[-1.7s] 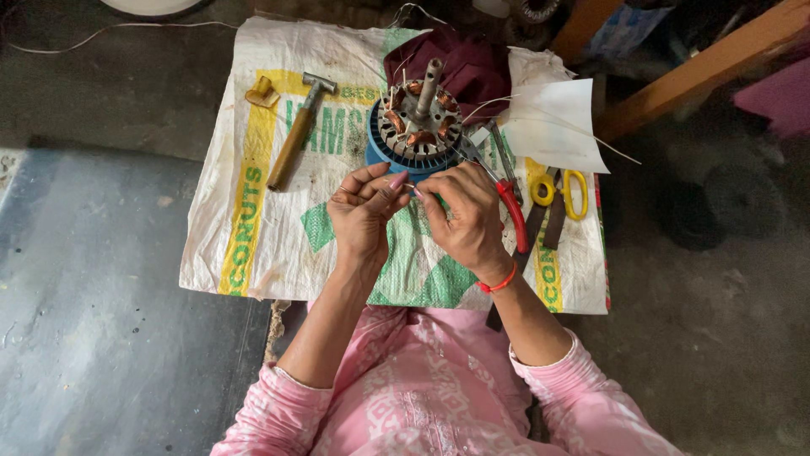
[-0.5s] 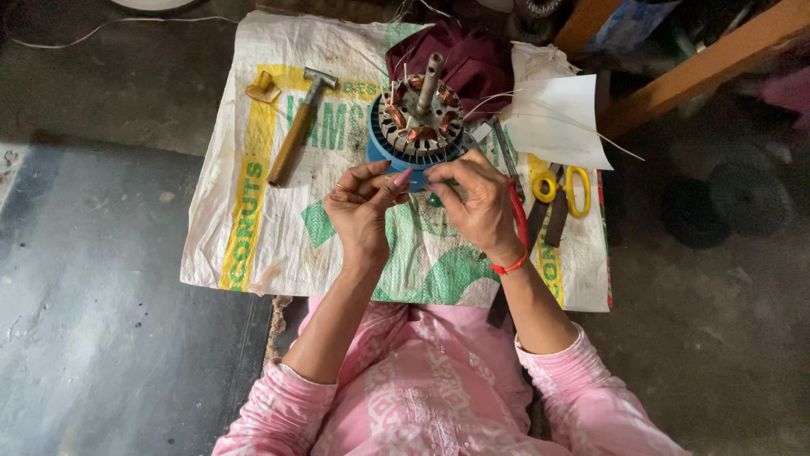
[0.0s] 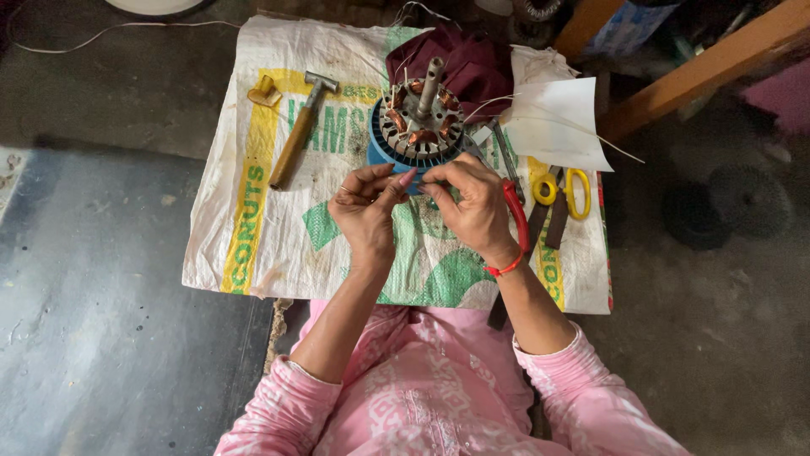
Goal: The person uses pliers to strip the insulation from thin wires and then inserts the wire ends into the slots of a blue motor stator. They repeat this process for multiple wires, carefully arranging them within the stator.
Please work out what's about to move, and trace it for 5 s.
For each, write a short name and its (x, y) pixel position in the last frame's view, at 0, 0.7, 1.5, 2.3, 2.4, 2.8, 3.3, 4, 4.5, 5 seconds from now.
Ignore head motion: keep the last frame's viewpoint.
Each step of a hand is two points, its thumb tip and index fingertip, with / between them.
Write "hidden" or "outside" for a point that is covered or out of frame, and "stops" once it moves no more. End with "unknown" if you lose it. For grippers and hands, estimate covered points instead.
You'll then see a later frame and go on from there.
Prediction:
left hand: (403, 174)/(391, 167) (411, 172)/(397, 160) (421, 185)/(379, 157) (430, 197)/(398, 154) (439, 195)/(408, 159) (445, 150)/(430, 119) (443, 184)/(422, 164) (350, 166)/(338, 157) (366, 176)/(362, 177) (366, 175)/(362, 173)
right hand: (424, 185)/(428, 177) (431, 176)/(433, 156) (444, 190)/(444, 157) (441, 198)/(441, 193) (449, 199)/(449, 196) (474, 176)/(477, 181) (502, 160)/(499, 144) (438, 135)/(439, 127) (434, 131)/(435, 126) (448, 136)/(447, 125)

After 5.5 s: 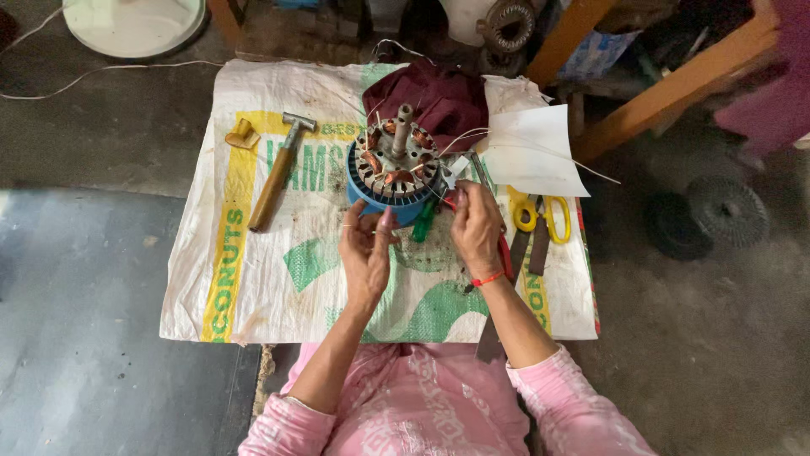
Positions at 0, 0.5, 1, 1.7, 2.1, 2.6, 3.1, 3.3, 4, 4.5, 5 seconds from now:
red-handled cutting pliers: (452, 200) (452, 200) (452, 200) (452, 200) (452, 200) (452, 200) (452, 200) (452, 200) (452, 200) (453, 209) (451, 224)
long thin white wire sleeve: (534, 143) (534, 143) (534, 143) (534, 143) (534, 143) (534, 143) (495, 172) (494, 172) (483, 169) (491, 190) (487, 167)
left hand: (386, 216)/(366, 198) (408, 208)/(353, 176) (407, 204)/(363, 161) (363, 184)/(368, 132) (423, 222)/(427, 206) (445, 194)/(432, 206) (380, 235)/(382, 211) (380, 233)/(377, 222) (378, 225)/(381, 230) (377, 226)/(383, 221) (381, 222)/(383, 233)
right hand: (462, 195)/(460, 194) (443, 207)/(448, 199) (442, 208)/(444, 200) (442, 205)/(444, 202) (447, 199)/(451, 198) (446, 209)/(455, 198) (445, 226)/(463, 208) (444, 234)/(464, 210) (448, 247)/(467, 232) (429, 238)/(456, 217) (443, 250)/(467, 246)

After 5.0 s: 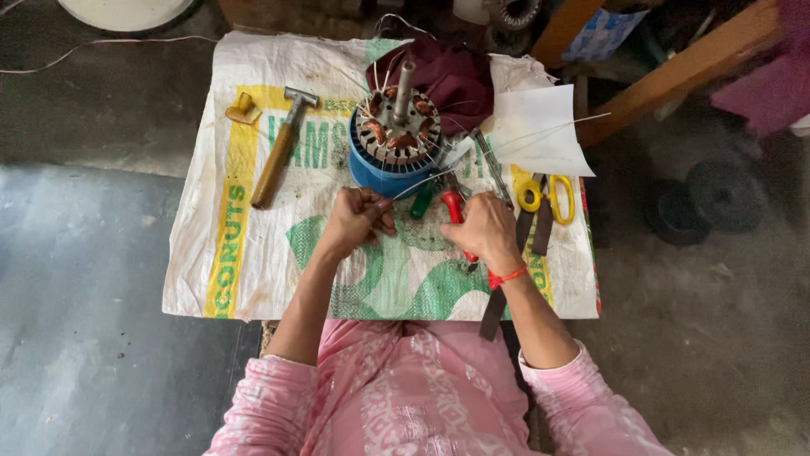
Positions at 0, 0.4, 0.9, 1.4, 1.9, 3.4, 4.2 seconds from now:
red-handled cutting pliers: (457, 203) (471, 204) (472, 249) (494, 195) (499, 193) (476, 202) (497, 190)
right hand: (449, 229)/(473, 226) (482, 211)/(481, 214) (469, 241)/(469, 224) (501, 181)/(493, 182) (509, 178)/(500, 167) (478, 190)/(473, 173) (501, 189)/(499, 165)

